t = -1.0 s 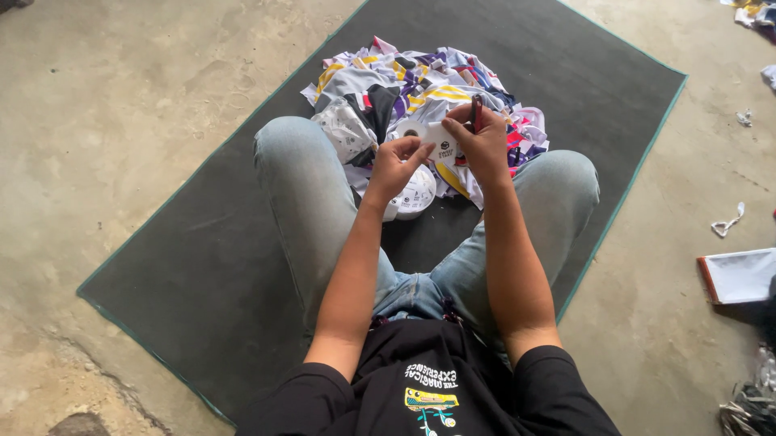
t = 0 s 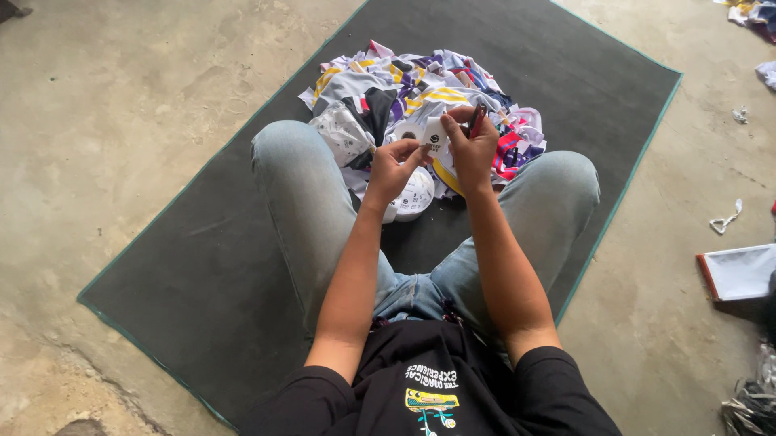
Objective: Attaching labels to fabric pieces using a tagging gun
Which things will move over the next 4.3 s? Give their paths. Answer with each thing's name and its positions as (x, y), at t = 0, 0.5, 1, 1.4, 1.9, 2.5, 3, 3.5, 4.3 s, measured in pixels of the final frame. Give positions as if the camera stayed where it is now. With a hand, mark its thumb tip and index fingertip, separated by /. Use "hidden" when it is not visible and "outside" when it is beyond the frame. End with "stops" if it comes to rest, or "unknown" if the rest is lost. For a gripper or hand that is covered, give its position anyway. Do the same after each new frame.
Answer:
red thread snips: (478, 120) (473, 121) (485, 126) (485, 126) (480, 128) (470, 138) (443, 158) (427, 172) (431, 153)
small white printed label: (435, 137) (436, 139) (445, 144) (443, 144) (446, 151) (448, 152) (431, 166) (413, 178) hidden
white label ribbon strip: (389, 213) (389, 213) (389, 213) (389, 213) (389, 213) (389, 213) (373, 188) (374, 187) (351, 197)
left hand: (430, 149)/(435, 149) (428, 147)/(436, 150) (435, 149)/(443, 153) (435, 151)/(441, 152) (435, 155)/(442, 157) (405, 190)/(400, 188) (408, 216)/(398, 203) (363, 211)/(361, 207) (369, 220)/(358, 225)
right hand: (444, 114)/(450, 109) (444, 124)/(447, 119) (453, 133)/(458, 127) (452, 132)/(458, 127) (448, 137)/(454, 135) (448, 144)/(456, 142) (427, 167)/(433, 154) (410, 185)/(417, 172) (425, 160)/(432, 152)

